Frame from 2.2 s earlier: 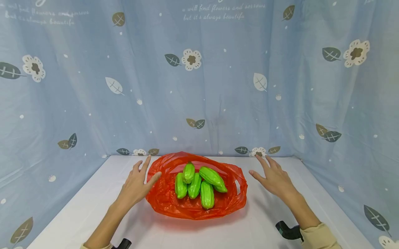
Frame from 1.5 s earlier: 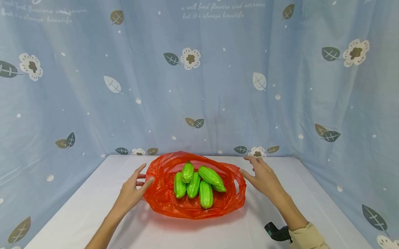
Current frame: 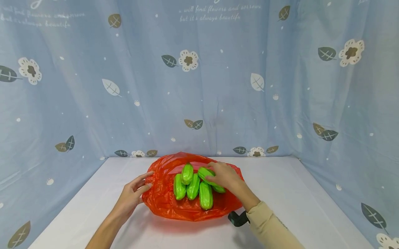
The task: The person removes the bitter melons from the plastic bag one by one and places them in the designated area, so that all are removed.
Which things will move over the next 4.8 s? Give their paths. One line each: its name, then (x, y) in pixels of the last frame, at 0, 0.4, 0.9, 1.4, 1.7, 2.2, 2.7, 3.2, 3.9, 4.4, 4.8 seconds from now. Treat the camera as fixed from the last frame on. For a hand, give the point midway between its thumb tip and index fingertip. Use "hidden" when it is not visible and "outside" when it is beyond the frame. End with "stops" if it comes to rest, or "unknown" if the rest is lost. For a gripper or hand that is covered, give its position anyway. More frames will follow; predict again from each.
green bitter melon: (209, 176) (209, 176) (209, 176) (209, 176) (210, 175) (212, 173) (218, 172) (227, 168) (240, 164) (245, 167) (247, 168)
right hand: (204, 174) (202, 174) (203, 175) (203, 175) (204, 174) (208, 173) (215, 172) (225, 167) (239, 162) (244, 164) (246, 165)

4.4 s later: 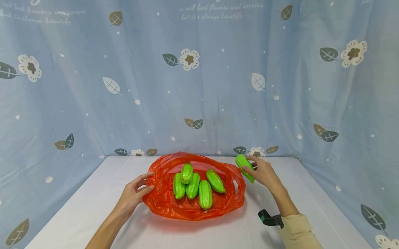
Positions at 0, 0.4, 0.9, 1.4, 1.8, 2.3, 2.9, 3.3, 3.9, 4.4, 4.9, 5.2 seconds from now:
right hand: (244, 164) (246, 165) (248, 166) (249, 167) (250, 167) (251, 168) (253, 167) (251, 164) (244, 158) (236, 158) (224, 162) (217, 166)

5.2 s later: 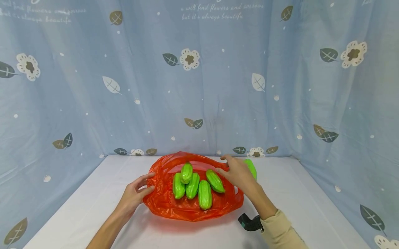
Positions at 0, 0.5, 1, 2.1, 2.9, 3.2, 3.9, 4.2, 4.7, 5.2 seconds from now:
green bitter melon: (215, 181) (215, 181) (214, 182) (215, 181) (213, 180) (213, 179) (219, 176) (226, 176) (241, 176) (249, 175)
right hand: (217, 167) (209, 173) (208, 176) (208, 177) (207, 175) (206, 174) (211, 171) (220, 170) (237, 170) (245, 169)

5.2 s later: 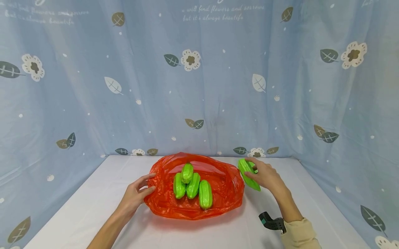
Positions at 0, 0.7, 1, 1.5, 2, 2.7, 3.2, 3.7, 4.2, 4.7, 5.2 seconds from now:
green bitter melon: (249, 175) (257, 172) (260, 170) (263, 171) stops
right hand: (246, 169) (256, 165) (259, 163) (263, 164) (264, 166) (265, 168) (262, 165) (249, 162) (239, 166) (227, 171) (216, 175)

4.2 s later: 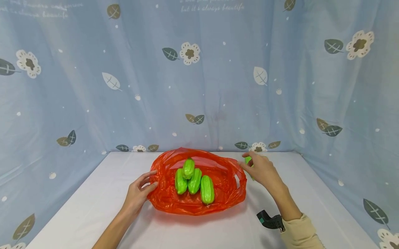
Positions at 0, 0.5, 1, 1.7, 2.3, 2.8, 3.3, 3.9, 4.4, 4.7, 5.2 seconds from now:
green bitter melon: (207, 190) (207, 190) (207, 190) (207, 190) (207, 190) (207, 190) (207, 190) (208, 189) (209, 185) (211, 183) (221, 181)
right hand: (240, 162) (229, 167) (218, 171) (210, 173) (206, 176) (203, 182) (202, 185) (203, 184) (204, 179) (206, 177) (215, 175)

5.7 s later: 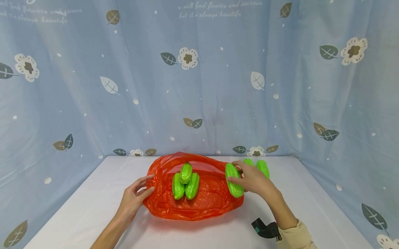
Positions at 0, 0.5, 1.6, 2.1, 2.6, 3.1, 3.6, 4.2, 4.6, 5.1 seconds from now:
green bitter melon: (234, 181) (252, 173) (271, 168) (276, 170) (276, 173) stops
right hand: (229, 174) (248, 167) (271, 163) (277, 165) (277, 168) (277, 168) (277, 168) (277, 165) (275, 162) (269, 159)

